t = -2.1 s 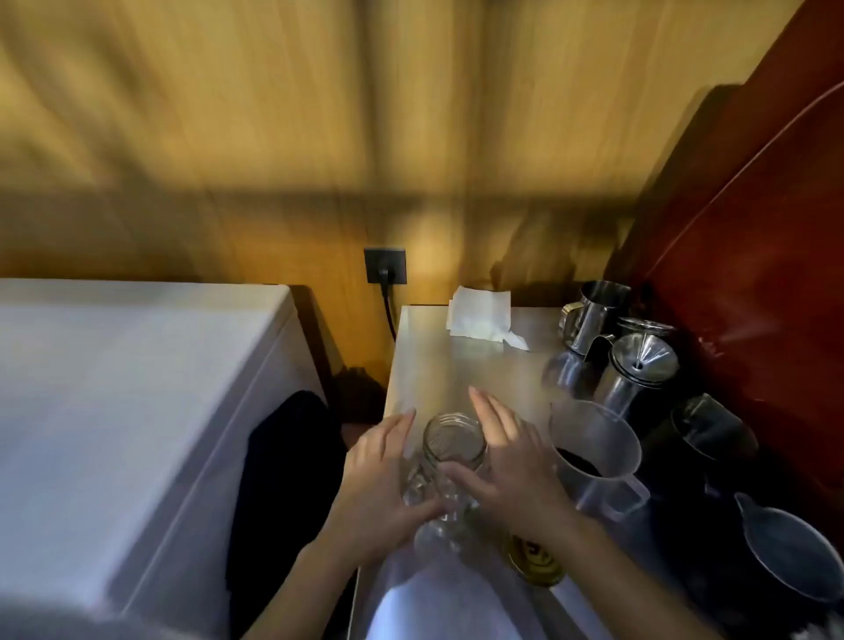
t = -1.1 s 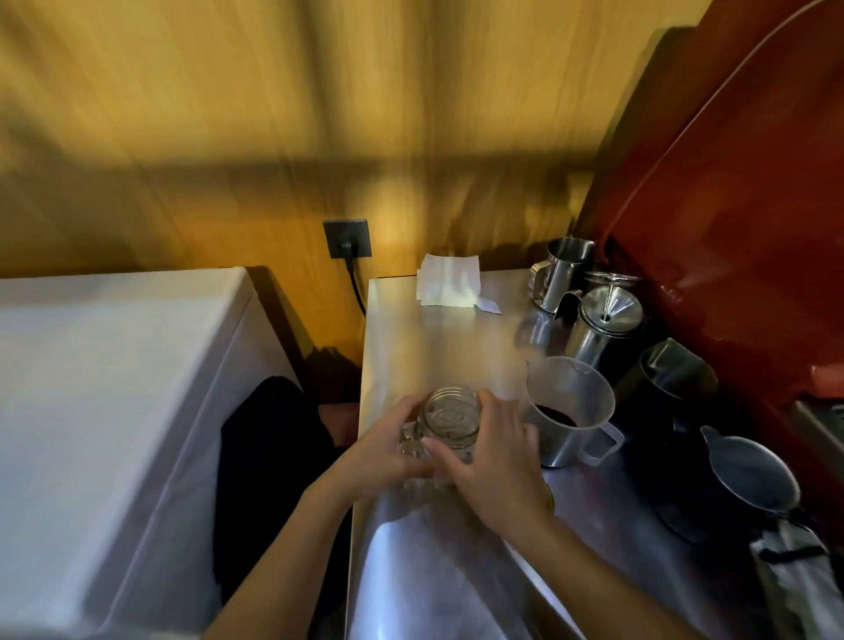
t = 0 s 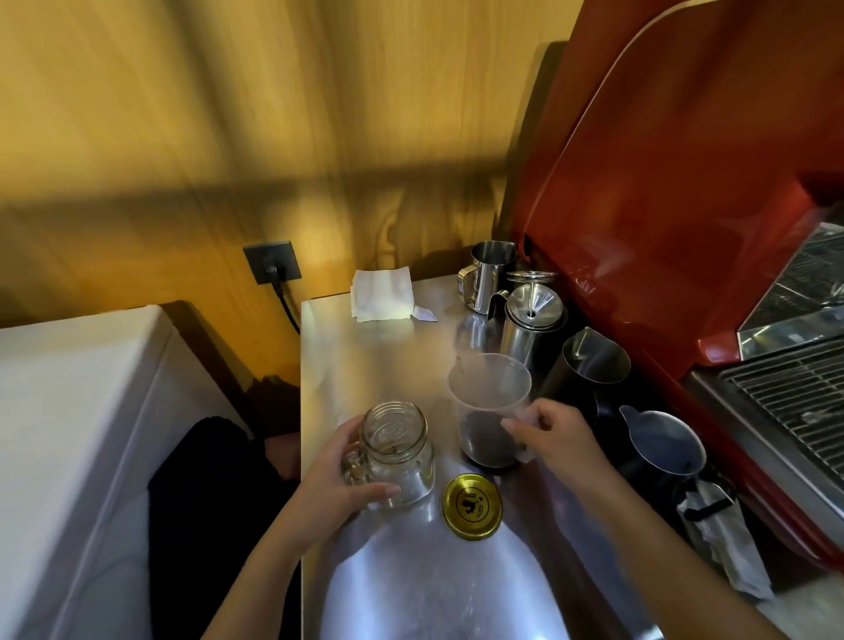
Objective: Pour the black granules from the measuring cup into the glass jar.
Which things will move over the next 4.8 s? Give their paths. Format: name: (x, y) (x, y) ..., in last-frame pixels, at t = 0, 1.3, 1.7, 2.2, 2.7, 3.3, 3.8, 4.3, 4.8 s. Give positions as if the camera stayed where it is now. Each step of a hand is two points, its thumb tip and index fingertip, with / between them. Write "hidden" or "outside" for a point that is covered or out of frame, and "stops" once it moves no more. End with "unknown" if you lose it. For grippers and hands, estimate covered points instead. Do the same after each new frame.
translucent plastic measuring cup: (491, 408) (415, 373) (394, 375) (379, 383) (370, 376) stops
left hand: (406, 495)/(382, 416) (409, 484)/(381, 416) stops
right hand: (503, 423)/(527, 436) (416, 328)/(424, 327) (384, 349)/(393, 340) (369, 378)/(379, 357) (368, 387)/(376, 366) (367, 391)/(382, 369) stops

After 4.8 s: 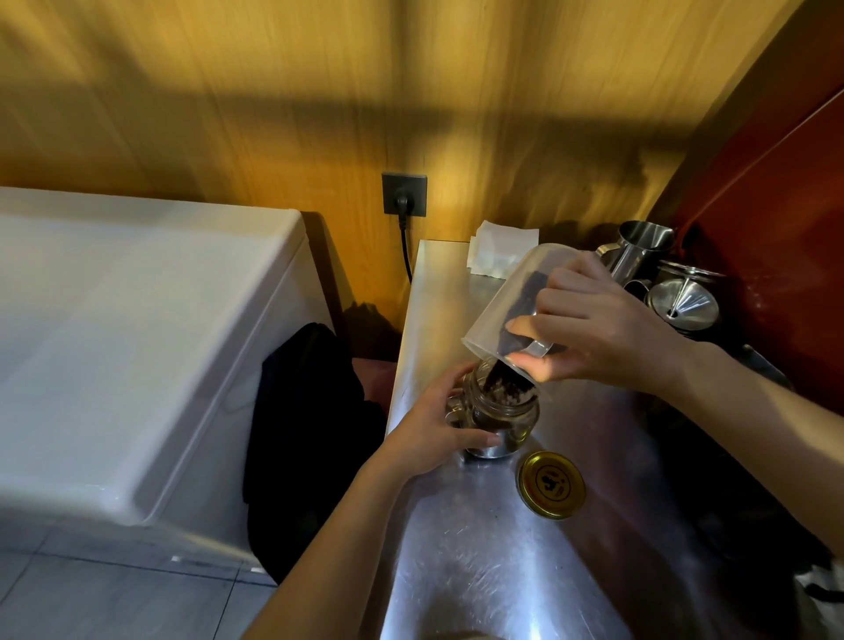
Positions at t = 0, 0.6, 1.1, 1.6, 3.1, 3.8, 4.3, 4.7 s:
translucent plastic measuring cup: (526, 313) (524, 308) (520, 309) (521, 310) (516, 329) (532, 326) (550, 329) (587, 352)
right hand: (507, 335)/(521, 323) (507, 333)/(521, 323) (505, 339)/(518, 326) (506, 347)/(519, 332) (501, 375)/(507, 353) (512, 380)/(517, 352) (520, 377)/(525, 348) (602, 327)/(606, 297)

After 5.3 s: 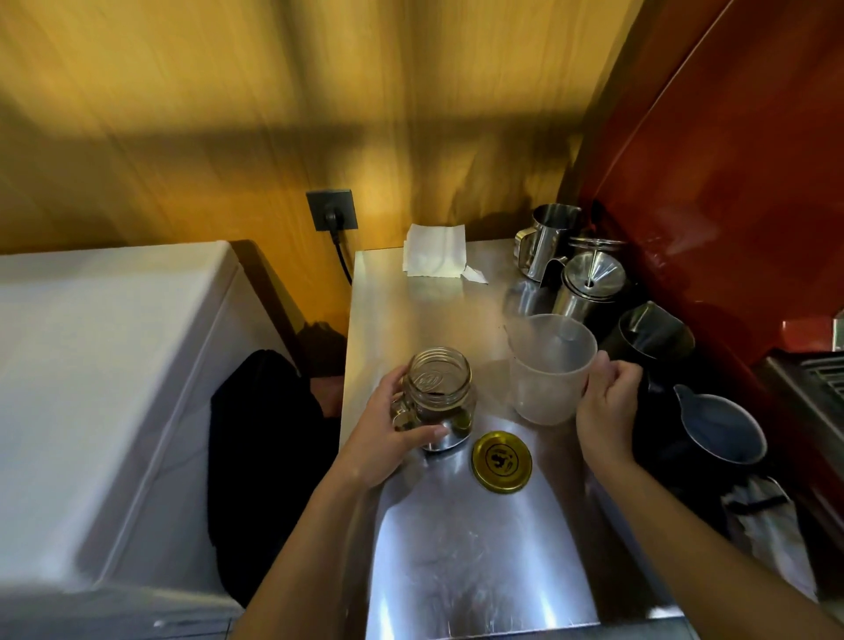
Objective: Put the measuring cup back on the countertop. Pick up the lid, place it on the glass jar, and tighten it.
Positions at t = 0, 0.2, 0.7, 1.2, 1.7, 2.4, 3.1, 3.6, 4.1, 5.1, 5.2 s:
glass jar with handle: (439, 397) (439, 398) (437, 397) (439, 400) (439, 400) (435, 408) (439, 420) stops
translucent plastic measuring cup: (549, 368) (548, 370) (524, 359) stops
gold metal jar lid: (501, 461) (501, 461) (501, 461) (496, 461) (503, 378) (440, 373) (437, 377) (438, 378) (436, 381) (438, 374) (436, 374)
left hand: (446, 433)/(417, 364) (448, 432)/(415, 363) (443, 434)/(415, 367) (444, 437)/(417, 371) (450, 439)/(422, 365) (466, 433)/(430, 362) (455, 435)/(427, 373) stops
right hand: (599, 354)/(595, 369) (597, 365)/(591, 372) (549, 436)/(568, 417) (481, 485)/(495, 431) (478, 401)/(504, 355) (433, 408)/(432, 353) (426, 390)/(430, 330) (453, 411)/(390, 345) (433, 411)/(405, 357) (414, 405)/(434, 345) (417, 403)/(440, 346)

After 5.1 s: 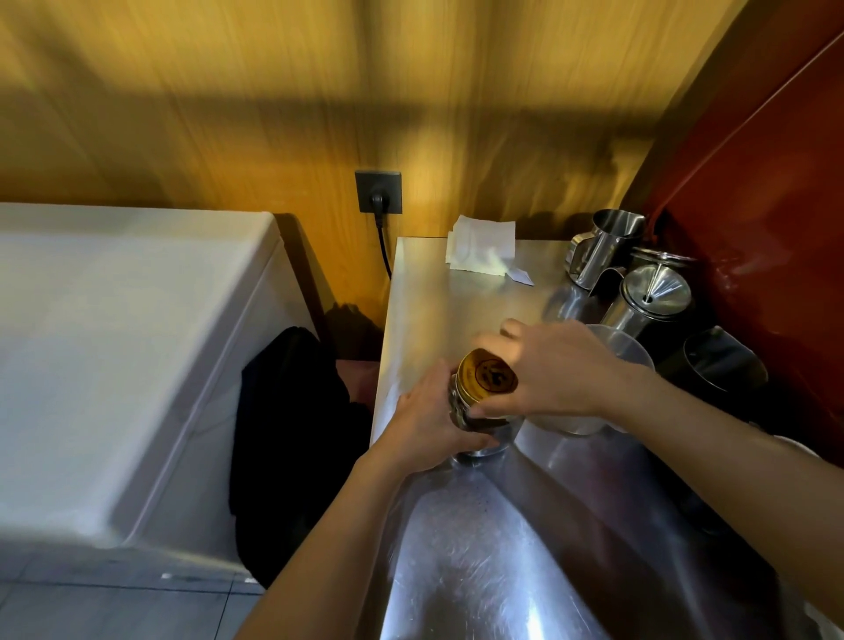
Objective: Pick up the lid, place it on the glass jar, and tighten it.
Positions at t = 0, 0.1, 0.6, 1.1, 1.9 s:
left hand: (501, 439)/(470, 375) (501, 438)/(470, 373) (484, 442)/(477, 367) (504, 431)/(470, 371) (492, 443)/(485, 372)

